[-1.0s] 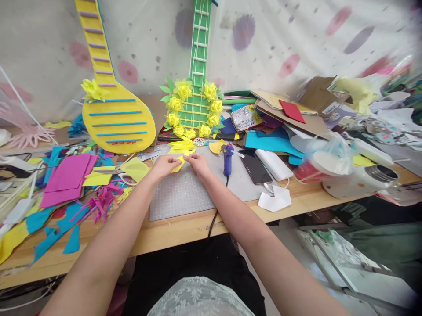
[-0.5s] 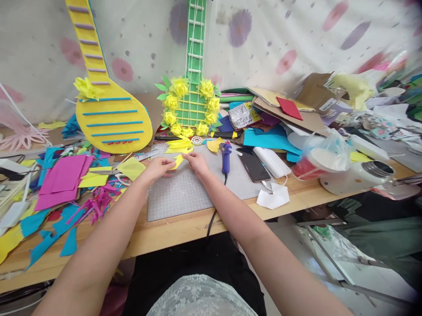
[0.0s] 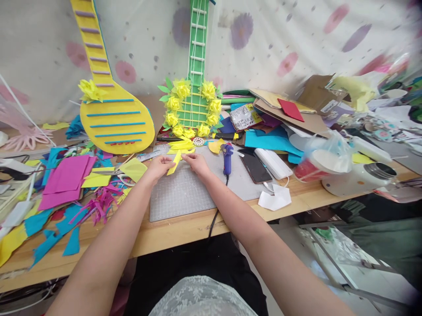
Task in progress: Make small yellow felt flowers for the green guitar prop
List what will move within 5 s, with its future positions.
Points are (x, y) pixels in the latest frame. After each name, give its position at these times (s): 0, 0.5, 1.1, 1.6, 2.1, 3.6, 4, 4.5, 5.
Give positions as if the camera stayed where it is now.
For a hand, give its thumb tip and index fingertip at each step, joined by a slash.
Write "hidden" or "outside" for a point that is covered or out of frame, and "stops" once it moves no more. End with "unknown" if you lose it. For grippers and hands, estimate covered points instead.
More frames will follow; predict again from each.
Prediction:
yellow felt petal: hidden (183, 156) (194, 152) (195, 151) (196, 151) (191, 150) (189, 152) (186, 159) (187, 162)
yellow felt petal: hidden hidden hidden (186, 150) (187, 149) (183, 152) (184, 160) hidden hidden
left hand: (177, 164)/(172, 162) (169, 167)/(164, 164) (168, 159)/(167, 156) (180, 152)/(179, 148) (181, 153)/(185, 153) (178, 150)/(181, 147) (179, 155)/(180, 151) (184, 157)/(181, 153) (185, 156)/(183, 153)
right hand: (180, 154)/(181, 158) (190, 155)/(185, 153) (193, 152)/(191, 152) (196, 152)/(197, 147) (196, 153)/(199, 150) (190, 153)/(195, 151) (192, 155)/(195, 147) (190, 161)/(189, 157) (190, 159)/(190, 161)

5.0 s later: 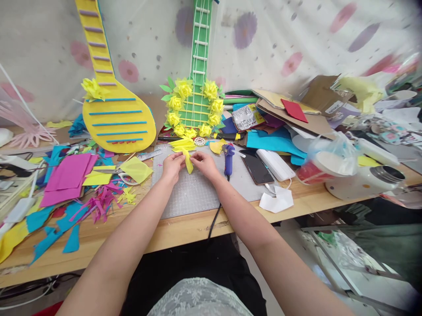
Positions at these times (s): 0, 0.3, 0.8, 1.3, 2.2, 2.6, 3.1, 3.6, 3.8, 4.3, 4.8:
left hand: (186, 156)/(184, 153) (187, 156)/(187, 153) (188, 156)/(185, 153) (197, 160)/(196, 162) (194, 162)/(194, 166) (194, 162)/(193, 167) (194, 162)/(192, 167) (196, 160)/(193, 165) (195, 159)/(193, 164) (196, 160)/(198, 165) (198, 161)/(199, 165)
right hand: (191, 159)/(191, 161) (191, 158)/(191, 160) (191, 156)/(193, 157) (192, 152)/(196, 155) (192, 151)/(196, 155) (191, 154)/(194, 157) (191, 154)/(193, 157) (192, 154)/(196, 156) (192, 152)/(194, 155) (190, 152)/(193, 158) (193, 149)/(194, 156)

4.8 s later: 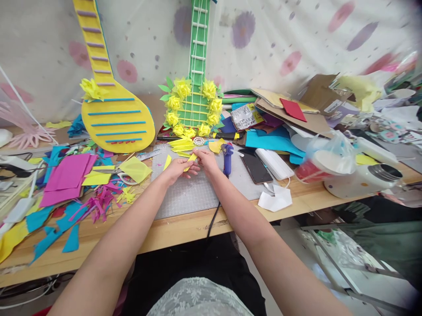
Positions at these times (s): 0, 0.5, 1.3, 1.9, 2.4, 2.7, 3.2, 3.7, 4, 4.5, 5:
yellow felt petal stack: (167, 162) (167, 162) (167, 162) (167, 162) (159, 167) (158, 167) (161, 167) (164, 166) (166, 163) (167, 164) hidden
yellow felt petal: (191, 160) (185, 161) (189, 158) (182, 162) (167, 161) (167, 162) hidden hidden hidden hidden hidden
left hand: (197, 161)/(198, 165) (193, 159)/(195, 161) (188, 164)/(193, 171) (167, 155)/(166, 163) (167, 162)/(163, 160) (166, 162)/(158, 160) (167, 163)/(158, 162) (167, 165)/(162, 163) (166, 165)/(168, 160) (166, 164)/(167, 152) (168, 164)/(167, 154)
right hand: (192, 148)/(193, 155) (188, 151)/(193, 159) (190, 151)/(195, 157) (184, 153)/(190, 157) (168, 155)/(173, 159) (168, 156)/(174, 159) (170, 158)/(171, 161) (172, 160)/(172, 161) (172, 160)/(172, 161) (171, 158)/(174, 156) (171, 160)/(171, 159)

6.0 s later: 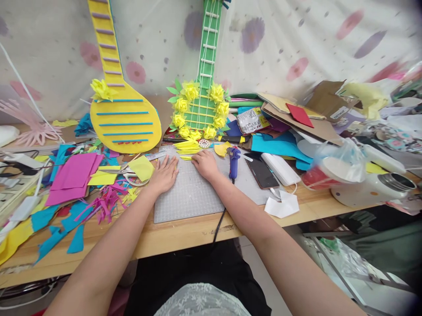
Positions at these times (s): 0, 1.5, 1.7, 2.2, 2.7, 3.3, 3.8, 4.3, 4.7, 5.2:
yellow felt petal: (189, 150) (190, 147) (201, 147) (205, 150) (206, 150) (205, 151) (198, 156) (194, 162) (196, 164) (196, 165)
left hand: (177, 170)/(178, 159) (177, 154)/(178, 147) (188, 158)/(189, 153) (192, 160)/(193, 158) (198, 159)/(193, 159) (196, 153)/(196, 155) (192, 153)/(193, 155) (193, 155)/(194, 155) (197, 156)/(198, 156) (199, 161)/(200, 163)
right hand: (192, 161)/(192, 161) (199, 148)/(195, 144) (203, 152)/(202, 147) (205, 154)/(206, 154) (206, 154)/(208, 154) (205, 153)/(206, 155) (200, 158)/(201, 158) (196, 162)/(197, 163) (198, 160)/(199, 162) (199, 156)/(201, 159)

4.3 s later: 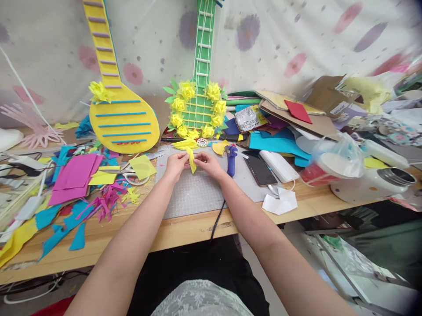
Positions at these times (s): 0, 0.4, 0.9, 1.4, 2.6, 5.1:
yellow felt petal: (192, 161) (194, 162) (193, 164) (197, 157) (194, 156) (175, 158)
left hand: (191, 154)/(192, 154) (195, 155)/(196, 155) (197, 159)/(197, 161) (202, 160)/(199, 165) (195, 161)/(196, 164) (177, 161)/(172, 160)
right hand: (194, 161)/(195, 161) (195, 159)/(196, 160) (196, 155)/(199, 157) (196, 154)/(201, 157) (194, 156)/(198, 159) (175, 159)/(177, 162)

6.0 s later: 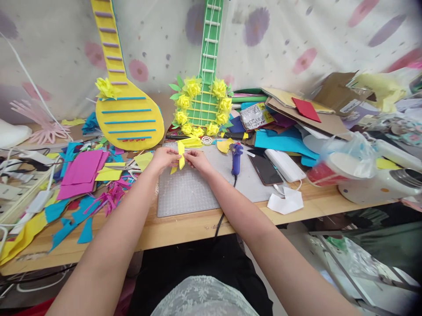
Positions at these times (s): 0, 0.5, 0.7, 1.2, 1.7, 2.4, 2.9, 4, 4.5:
yellow felt petal stack: (173, 170) (173, 170) (173, 170) (176, 163) (177, 154) (184, 156) (188, 155) (190, 161) (191, 161)
yellow felt petal: (181, 155) (183, 156) (186, 154) (188, 153) (190, 152) (186, 155) hidden hidden hidden
left hand: (185, 157)/(179, 155) (186, 157)/(180, 155) (177, 156)/(174, 155) (178, 167)/(176, 164) (181, 154)/(182, 151) (183, 151)/(190, 151) (189, 152)/(193, 151) (196, 158)/(196, 161) (196, 163)/(198, 162)
right hand: (183, 155)/(186, 157) (184, 154)/(187, 157) (187, 152)/(189, 155) (189, 150)/(192, 154) (190, 149)/(193, 153) (184, 154)/(187, 157) (186, 154)/(188, 156) (191, 147)/(190, 152) (191, 147)/(193, 153)

